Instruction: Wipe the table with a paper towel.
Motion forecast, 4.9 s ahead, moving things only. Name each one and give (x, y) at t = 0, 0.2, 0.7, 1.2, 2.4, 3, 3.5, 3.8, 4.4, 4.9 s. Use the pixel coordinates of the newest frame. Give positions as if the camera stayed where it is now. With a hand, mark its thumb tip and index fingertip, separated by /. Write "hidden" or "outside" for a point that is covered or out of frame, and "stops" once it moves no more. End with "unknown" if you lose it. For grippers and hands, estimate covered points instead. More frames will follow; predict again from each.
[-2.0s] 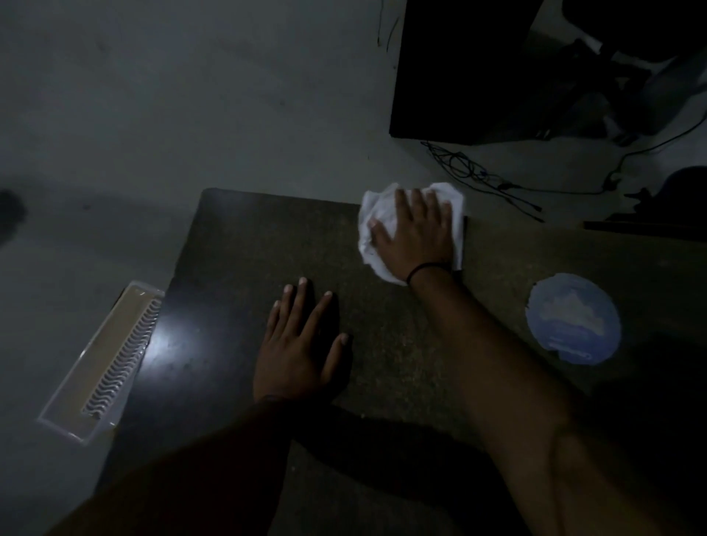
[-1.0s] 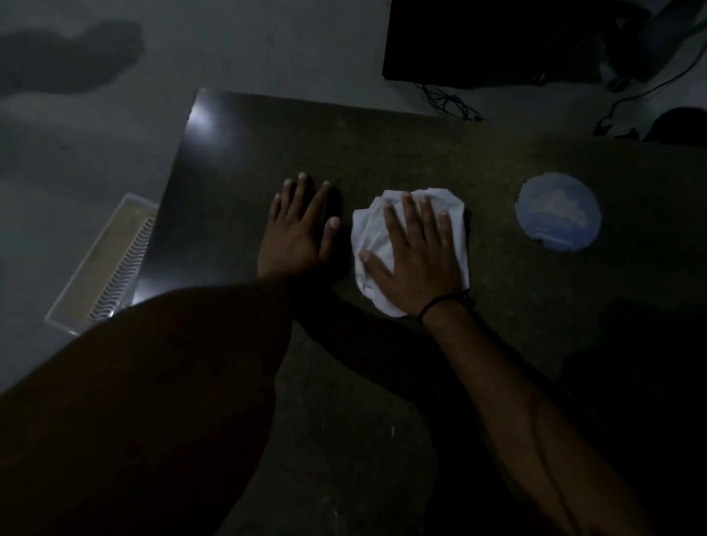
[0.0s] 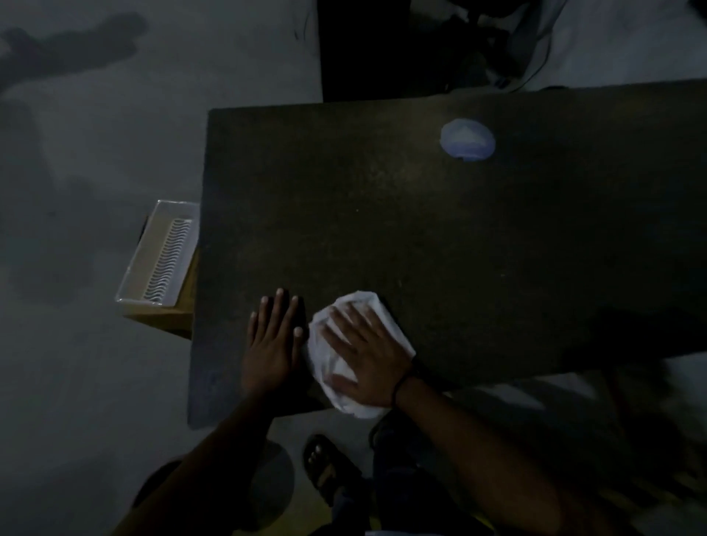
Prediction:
white paper towel: (359, 354) (425, 337) (459, 379) (471, 362) (476, 251) (464, 271) (457, 257) (461, 208) (401, 145) (376, 135)
left hand: (298, 325)/(293, 296) (307, 329)/(293, 298) (385, 351)/(364, 312) (425, 281)/(394, 250) (413, 275)/(393, 247) (413, 275)/(393, 249) (419, 248)/(393, 224) (421, 184)/(387, 166) (411, 184)/(383, 164) (409, 186)/(382, 166)
right hand: (329, 371)/(329, 317) (388, 336)/(414, 293) (433, 394)/(443, 344) (432, 378)/(439, 331) (451, 271)/(442, 232) (427, 270)/(445, 233) (427, 265)/(425, 228) (431, 217)/(434, 180) (387, 160)/(370, 137) (361, 140)/(357, 115)

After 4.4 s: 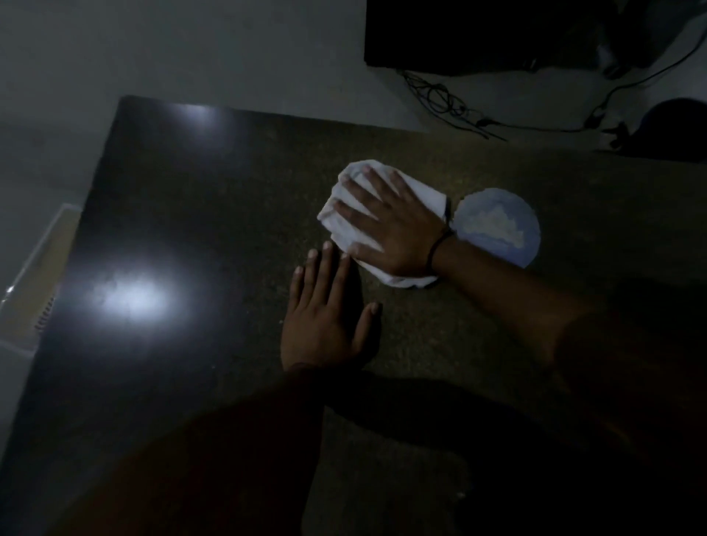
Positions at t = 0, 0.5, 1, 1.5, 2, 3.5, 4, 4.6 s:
white paper towel: (383, 223) (354, 192) (438, 153) (322, 157) (486, 223) (513, 170) (579, 173) (612, 224)
left hand: (371, 304)/(341, 255) (369, 303)/(341, 256) (371, 303)/(342, 253) (367, 302)/(342, 256) (370, 304)/(342, 255) (489, 248)/(446, 210) stops
right hand: (353, 245)/(340, 197) (324, 202)/(333, 151) (399, 127)/(424, 137) (287, 158)/(314, 117) (443, 212)/(486, 176) (492, 157)/(504, 145) (552, 146)/(571, 145) (561, 221)/(596, 181)

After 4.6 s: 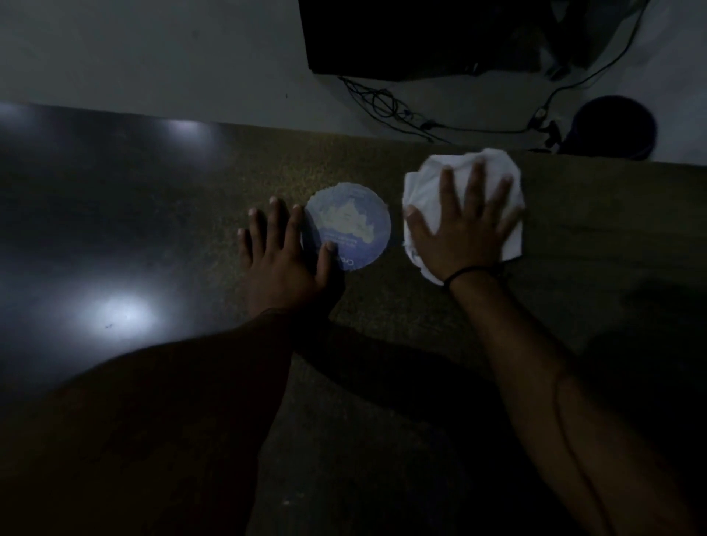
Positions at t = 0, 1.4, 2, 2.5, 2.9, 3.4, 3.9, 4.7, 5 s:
white paper towel: (463, 214) outside outside outside outside outside outside (574, 463) (531, 478)
left hand: (326, 242)/(293, 207) outside/(209, 512) outside/(212, 507) outside outside/(430, 535) outside/(469, 465) (490, 531)/(463, 459) (473, 519)/(461, 457) (474, 519)/(463, 457)
right hand: (412, 214)/(448, 172) outside/(374, 526) outside outside outside outside outside (525, 483)/(537, 404) (489, 505)/(489, 426)

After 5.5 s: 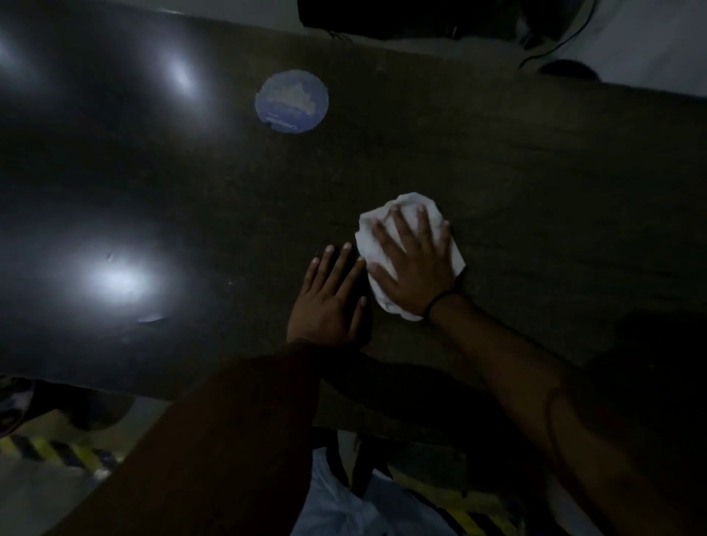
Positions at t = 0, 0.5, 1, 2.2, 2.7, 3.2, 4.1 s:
white paper towel: (410, 255) (413, 284) (413, 273) (447, 80) (404, 75) (415, 88) (395, 301)
left hand: (360, 298)/(356, 259) (365, 286)/(355, 244) (366, 161)/(357, 132) (360, 166)/(355, 134) (358, 167)/(354, 135) (359, 166)/(355, 135) (367, 184)/(359, 149)
right hand: (380, 261)/(391, 220) (376, 286)/(397, 241) (373, 270)/(402, 229) (420, 71)/(441, 53) (369, 68)/(398, 44) (382, 93)/(403, 65) (362, 304)/(378, 260)

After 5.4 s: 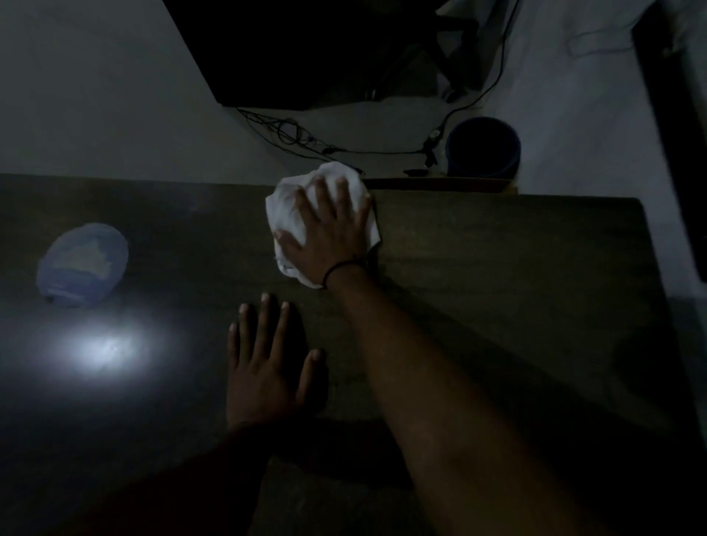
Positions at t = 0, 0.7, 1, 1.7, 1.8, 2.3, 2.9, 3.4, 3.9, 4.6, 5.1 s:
white paper towel: (323, 222) (394, 252) (358, 304) (440, 407) (439, 411) (509, 426) (472, 230) (547, 225) (625, 290) (625, 299) outside
left hand: (312, 352)/(282, 308) (311, 355)/(282, 308) (312, 357)/(283, 309) (310, 357)/(281, 309) (312, 356)/(283, 309) (452, 357)/(425, 302) (462, 344)/(434, 293) (463, 342)/(434, 291) (467, 342)/(435, 291) (468, 345)/(434, 293) (462, 424)/(448, 363)
right hand: (289, 233)/(311, 192) (351, 254)/(383, 213) (333, 314)/(349, 268) (380, 386)/(418, 352) (373, 398)/(408, 355) (441, 413)/(483, 360) (420, 226)/(452, 189) (508, 210)/(543, 184) (582, 254)/(637, 244) (571, 275)/(626, 261) outside

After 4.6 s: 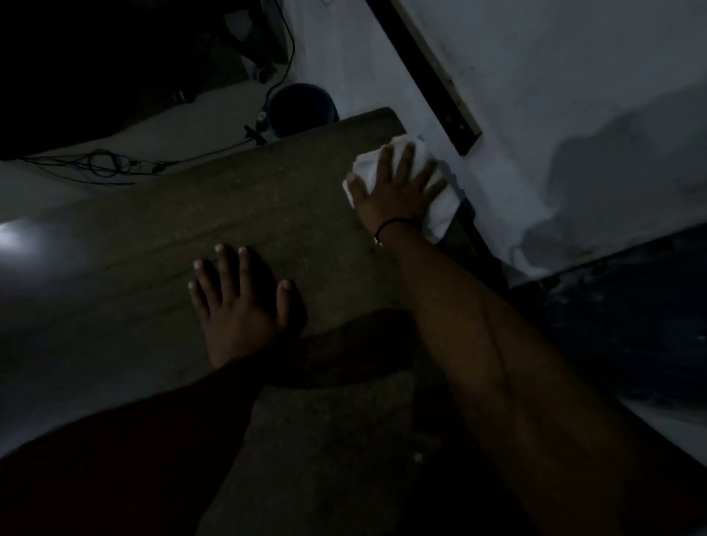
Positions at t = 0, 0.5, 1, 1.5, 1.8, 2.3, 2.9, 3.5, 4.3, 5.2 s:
white paper towel: (402, 190) (523, 406) (542, 496) outside (579, 499) (357, 510) (342, 391) (326, 311) (335, 351) outside
left hand: (282, 284)/(238, 253) (297, 355)/(272, 309) (299, 464)/(281, 400) (297, 472)/(280, 406) (294, 465)/(280, 405) (288, 466)/(283, 406) (286, 460)/(282, 407) (282, 456)/(279, 402) (286, 464)/(282, 407) outside
right hand: (353, 188)/(393, 159) (463, 375)/(517, 346) (485, 474)/(527, 433) outside/(473, 510) (531, 461)/(588, 448) (283, 535)/(307, 457) (292, 434)/(278, 369) (275, 345)/(269, 287) (280, 366)/(294, 306) outside

